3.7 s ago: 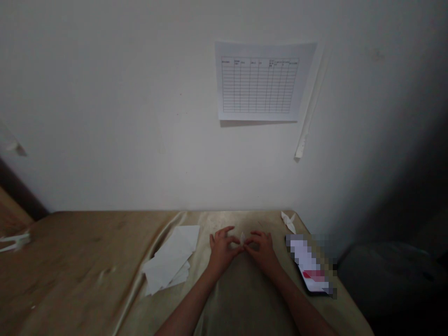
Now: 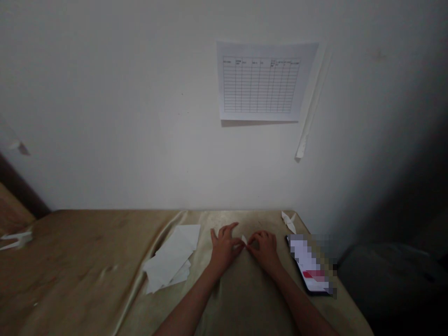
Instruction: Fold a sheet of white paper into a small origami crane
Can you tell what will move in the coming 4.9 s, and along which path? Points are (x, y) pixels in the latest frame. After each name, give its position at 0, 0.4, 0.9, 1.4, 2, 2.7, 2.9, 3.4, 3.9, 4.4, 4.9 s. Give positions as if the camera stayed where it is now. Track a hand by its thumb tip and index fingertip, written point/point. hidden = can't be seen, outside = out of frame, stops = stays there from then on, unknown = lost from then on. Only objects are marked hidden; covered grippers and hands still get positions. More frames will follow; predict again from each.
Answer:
left hand: (241, 249)/(245, 247) (242, 246)/(244, 240) (242, 246)/(243, 234) (240, 247)/(244, 233) (240, 247)/(242, 240) (239, 246)/(242, 244) (240, 246)/(242, 244) (241, 249)/(243, 248) stops

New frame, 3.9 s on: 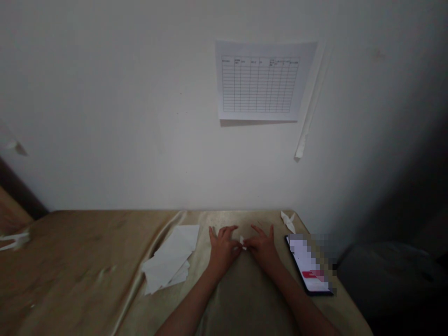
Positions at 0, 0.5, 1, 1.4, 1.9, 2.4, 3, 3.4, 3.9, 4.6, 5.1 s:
left hand: (240, 249)/(243, 249) (241, 250)/(242, 250) (240, 252)/(245, 248) (237, 255)/(244, 246) (238, 253)/(244, 248) (236, 254)/(242, 248) (230, 245)/(234, 233) (229, 243)/(232, 231) (233, 248)/(238, 240) (239, 247)/(240, 245) (240, 248)/(241, 238)
right hand: (250, 245)/(242, 247) (249, 247)/(244, 248) (252, 249)/(246, 248) (246, 246)/(247, 248) (246, 245)/(248, 238) (244, 245)/(244, 242) (248, 244)/(247, 240) (252, 240)/(252, 242) (245, 245)/(244, 249) (247, 245)/(246, 239) (248, 244)/(245, 239)

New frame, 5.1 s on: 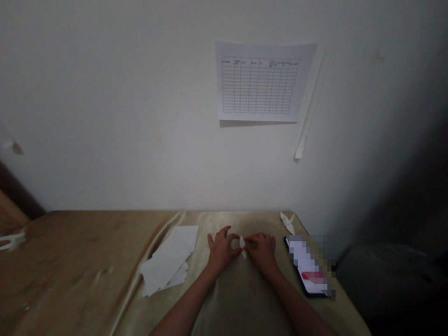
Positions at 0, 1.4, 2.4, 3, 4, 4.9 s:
left hand: (239, 250)/(240, 239) (239, 249)/(241, 246) (239, 251)/(242, 249) (241, 251)/(244, 251) (240, 251)/(242, 251) (240, 250)/(243, 247)
right hand: (247, 245)/(244, 240) (250, 245)/(242, 247) stops

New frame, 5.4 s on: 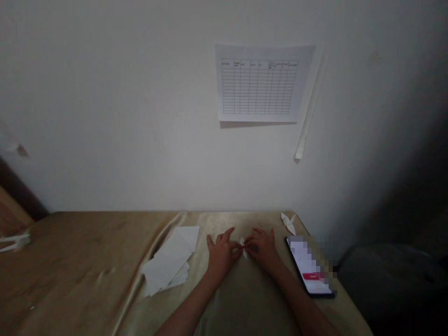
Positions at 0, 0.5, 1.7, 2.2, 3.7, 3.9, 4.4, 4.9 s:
left hand: (241, 251)/(243, 249) (243, 256)/(243, 249) (241, 254)/(239, 239) (239, 252)/(240, 237) (242, 250)/(242, 246) stops

